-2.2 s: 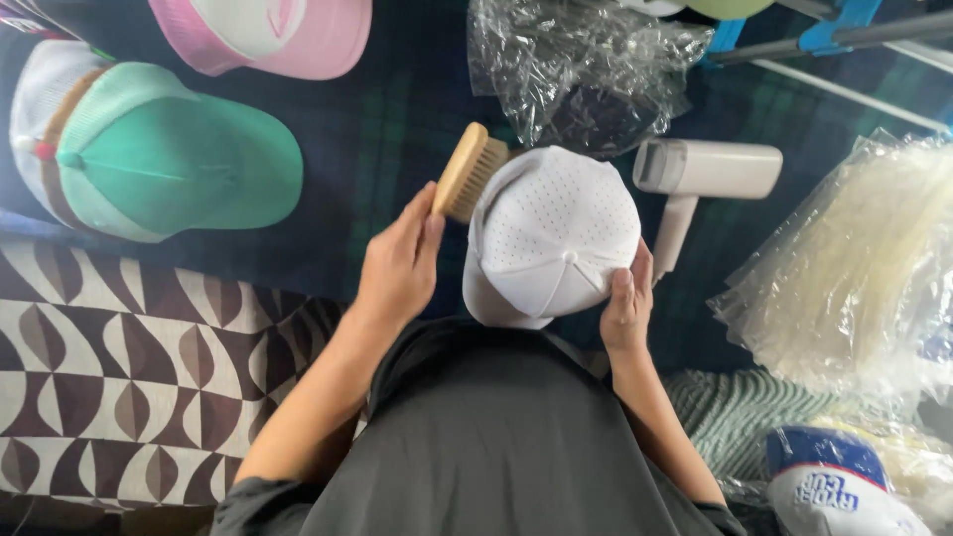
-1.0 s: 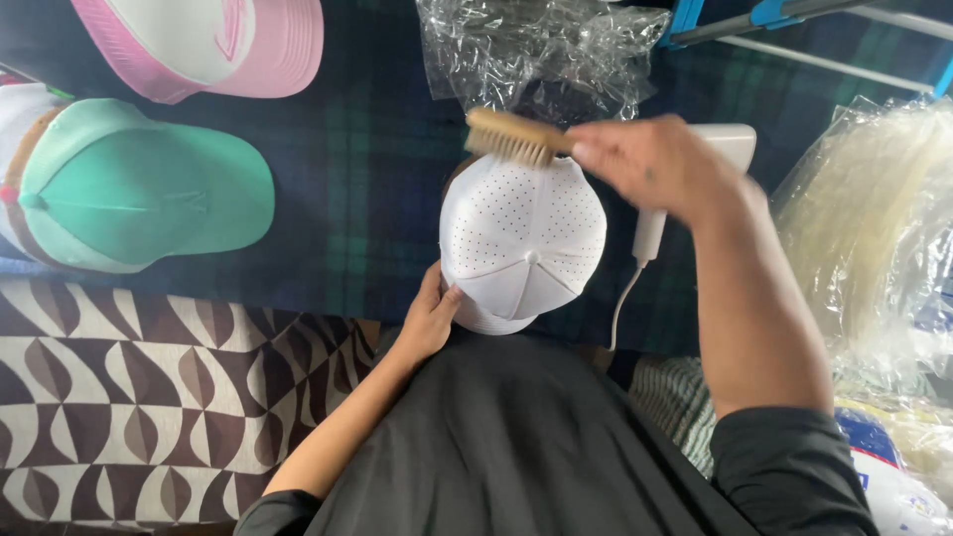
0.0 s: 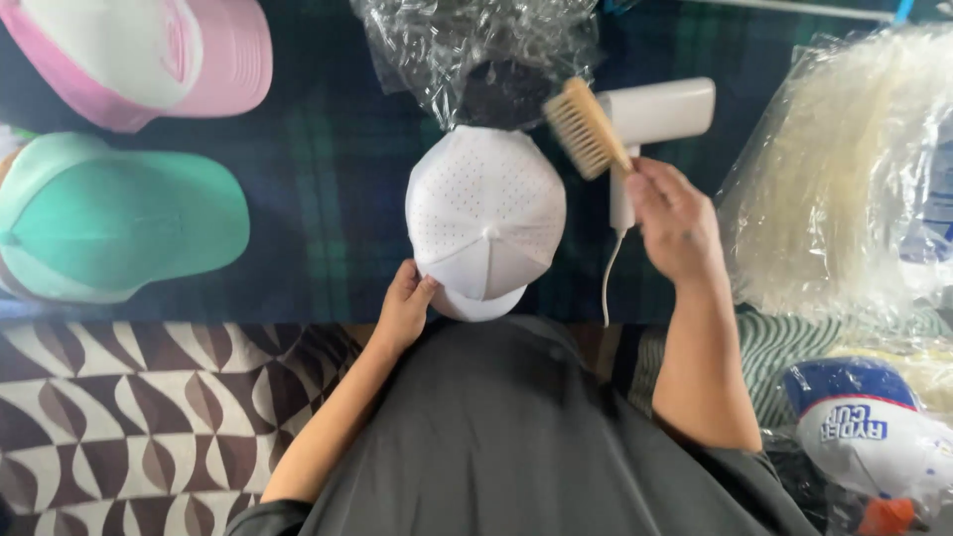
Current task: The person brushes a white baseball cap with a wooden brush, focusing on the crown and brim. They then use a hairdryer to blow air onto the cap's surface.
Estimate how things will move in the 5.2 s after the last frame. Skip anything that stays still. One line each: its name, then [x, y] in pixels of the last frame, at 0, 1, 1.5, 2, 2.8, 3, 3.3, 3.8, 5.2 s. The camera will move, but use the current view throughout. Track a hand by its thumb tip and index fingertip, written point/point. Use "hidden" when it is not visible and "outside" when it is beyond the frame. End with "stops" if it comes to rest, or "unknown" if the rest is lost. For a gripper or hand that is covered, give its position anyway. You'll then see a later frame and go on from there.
wooden brush: [593, 131] [580, 239] [598, 240] [432, 348] [585, 298] [437, 342] [580, 281] [576, 269] [472, 317]
left hand: [427, 274]/[431, 269] [429, 268]/[431, 263] [427, 257]/[428, 252] [391, 265]/[419, 276] [415, 265]/[425, 264] stops
right hand: [639, 174]/[633, 166] [584, 286]/[558, 272] [595, 293]/[608, 280] [478, 375]/[469, 351] [596, 337]/[603, 320] [479, 356]/[474, 335] [590, 317]/[594, 305] [608, 293]/[612, 282] [521, 338]/[528, 316]

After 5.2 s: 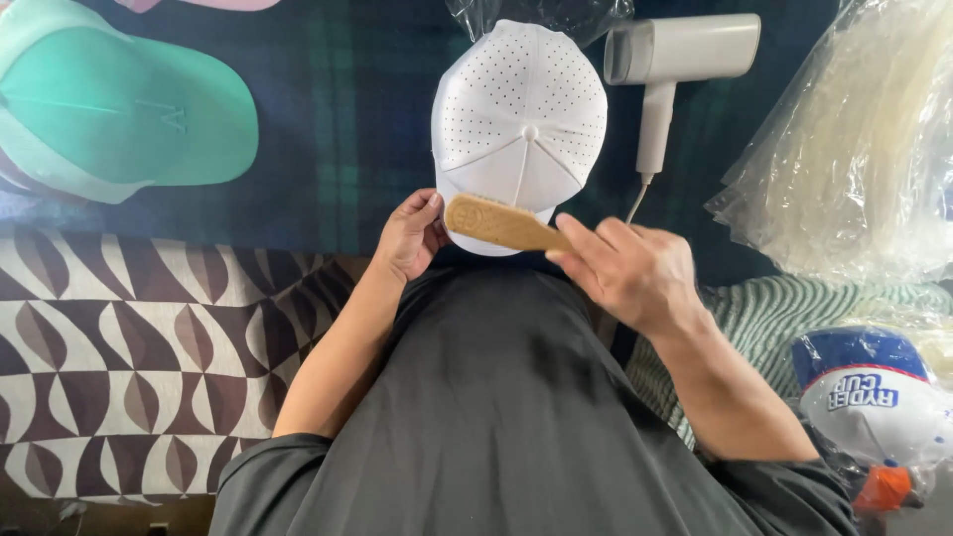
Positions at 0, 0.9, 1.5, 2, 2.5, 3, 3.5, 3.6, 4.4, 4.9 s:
wooden brush: [506, 225] [652, 15] [602, 89] [614, 157] [609, 167] [621, 43] [615, 148] [606, 163] [592, 48] [625, 138]
left hand: [438, 196]/[444, 199] [441, 197]/[447, 197] [438, 198]/[442, 196] [435, 199]/[442, 196] [412, 185]/[402, 160] [438, 146]/[432, 104] [440, 144]/[435, 101] [440, 142]/[434, 101] [436, 145]/[432, 105] [439, 146]/[434, 109]
right hand: [558, 248]/[566, 227] [666, 74]/[693, 78] [628, 118]/[620, 147] [615, 208]/[595, 218] [622, 228]/[639, 197] [650, 117]/[656, 82] [617, 203]/[615, 177] [616, 215]/[615, 192] [630, 87]/[621, 81] [637, 204]/[648, 173]

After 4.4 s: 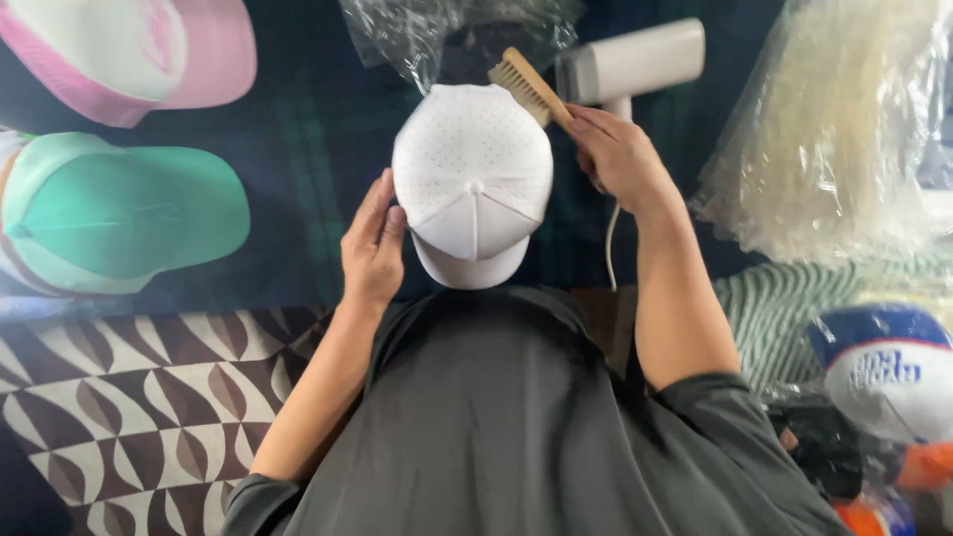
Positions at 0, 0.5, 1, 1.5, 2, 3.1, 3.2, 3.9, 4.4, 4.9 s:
wooden brush: [533, 89] [579, 168] [547, 129] [560, 138] [497, 202] [450, 91] [399, 110] [411, 137] [375, 118] [437, 200]
white perforated baseball cap: [472, 183] [472, 185] [472, 182] [454, 177] [454, 177] [471, 183] [468, 180] [470, 185] [476, 192] [475, 202]
left hand: [397, 208]/[386, 175] [400, 209]/[389, 177] [398, 217]/[390, 185] [465, 269]/[460, 228] [451, 223]/[479, 173] [407, 101]/[417, 92] [367, 120]/[376, 116] [367, 182]/[372, 140] [348, 158]/[347, 127] [423, 248]/[402, 209]
right hand: [575, 120]/[568, 113] [601, 228]/[606, 198] [578, 190]/[582, 163] [555, 224]/[584, 200] [564, 190]/[566, 184] [568, 172]/[566, 166] [569, 173]/[564, 165] [560, 177]/[561, 154] [559, 177]/[558, 150] [554, 180]/[555, 143]

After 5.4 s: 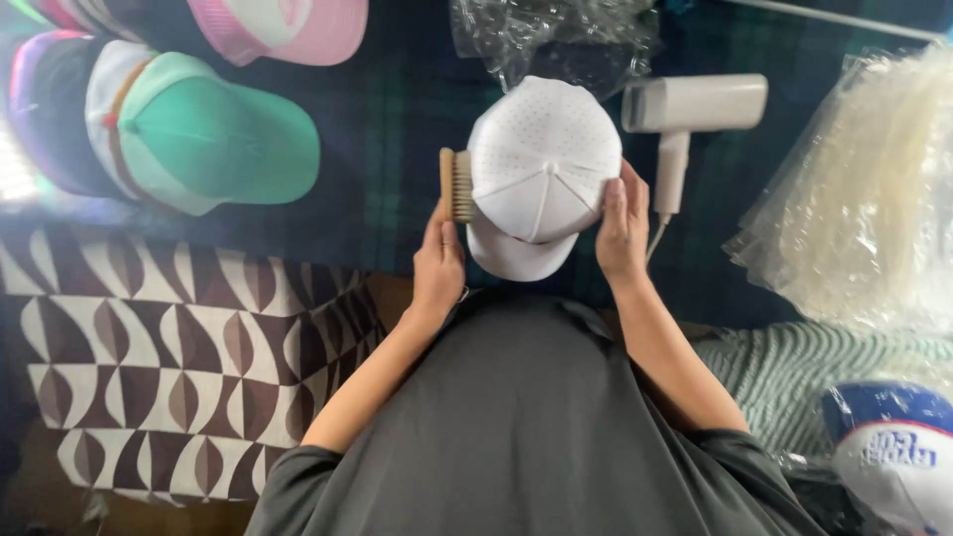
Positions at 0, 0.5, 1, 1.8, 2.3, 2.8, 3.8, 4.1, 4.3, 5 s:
wooden brush: [453, 189] [523, 97] [563, 80] [452, 187] [447, 229] [437, 221] [496, 299] [608, 253] [588, 264] [544, 212]
left hand: [451, 221]/[449, 197] [479, 131]/[491, 90] [525, 95]/[503, 111] [453, 225]/[447, 195] [444, 263]/[431, 232] [460, 260]/[455, 256] [455, 237]/[479, 239] [469, 240]/[475, 238] stops
right hand: [619, 183]/[616, 161] [618, 185]/[616, 162] [617, 186]/[613, 167] [627, 185]/[617, 169] [622, 206]/[610, 192] [482, 280]/[484, 239] [523, 319]/[533, 301] [614, 284]/[627, 268] [596, 283]/[608, 278] [586, 243]/[590, 233]

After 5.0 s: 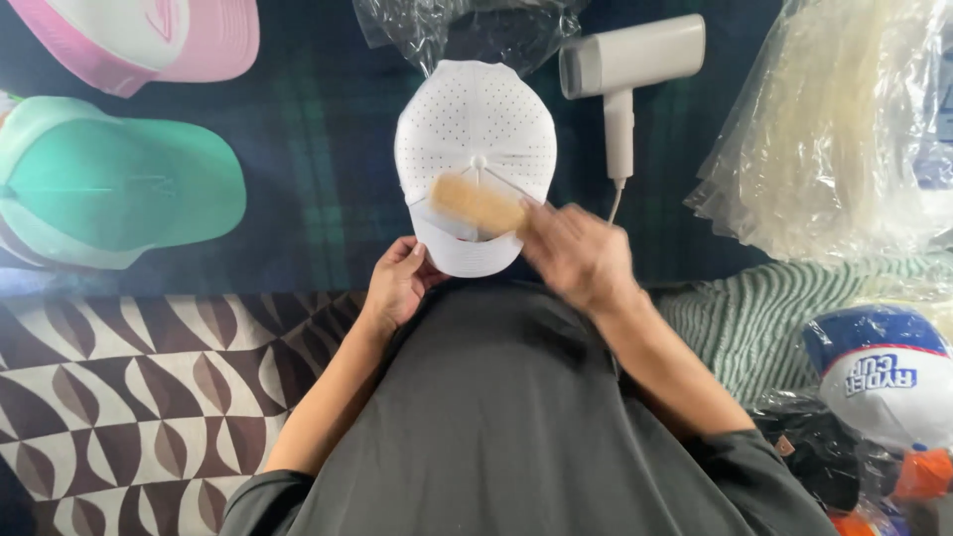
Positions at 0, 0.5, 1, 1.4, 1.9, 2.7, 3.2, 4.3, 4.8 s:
wooden brush: [482, 205] [537, 112] [574, 180] [569, 144] [560, 124] outside outside outside outside
white perforated baseball cap: [475, 164] [477, 164] [481, 164] [482, 155] [477, 139] [490, 143] [482, 144] [478, 136] [477, 147]
left hand: [421, 243]/[425, 242] [421, 242]/[425, 239] [377, 173]/[380, 150] [388, 141]/[404, 109] [383, 138]/[398, 109] [429, 217]/[434, 206] [426, 218]/[429, 209] [386, 150]/[390, 125] [410, 206]/[414, 204]
right hand: [532, 231]/[534, 220] [577, 156]/[574, 165] [569, 164]/[557, 152] [572, 149]/[557, 133] [560, 118]/[553, 111] [571, 55]/[575, 43] [600, 105]/[584, 116] [589, 127]/[581, 116] [564, 95]/[560, 130]

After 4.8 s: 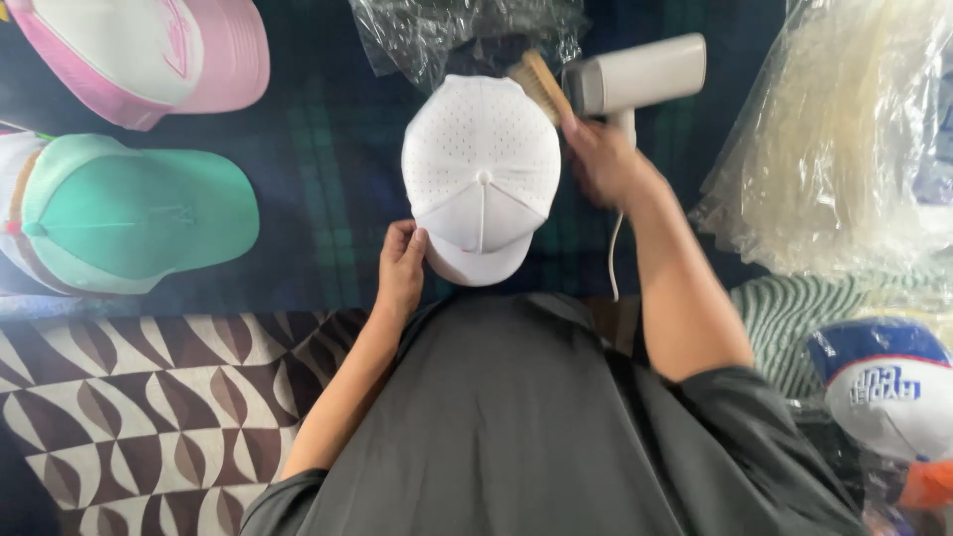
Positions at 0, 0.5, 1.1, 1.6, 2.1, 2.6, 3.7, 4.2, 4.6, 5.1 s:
wooden brush: [545, 89] [608, 240] [576, 234] [563, 242] [563, 242] [563, 242] hidden hidden hidden hidden
white hairdryer: [634, 82] [634, 82] [634, 82] [629, 93] [667, 171] [205, 288] [490, 82] [544, 57] [452, 103] [315, 45]
white perforated baseball cap: [481, 177] [477, 178] [480, 184] [480, 184] [480, 184] [480, 184] [473, 200] [483, 198] [479, 199] [478, 177]
left hand: [416, 228]/[420, 226] [417, 234]/[421, 236] [412, 267]/[413, 268] [404, 273]/[406, 273] [470, 317]/[465, 297] [311, 248]/[148, 317] [429, 145]/[414, 109] [461, 84]/[462, 91] [419, 179]/[386, 142] [322, 99]/[314, 93]
right hand: [566, 122]/[562, 154] [595, 249]/[595, 248] [561, 223]/[575, 207] [594, 160]/[636, 127] [600, 242]/[651, 178] [473, 280]/[480, 236] [543, 182]/[551, 144] [551, 178]/[566, 146] [544, 178]/[563, 136] [546, 178]/[562, 138]

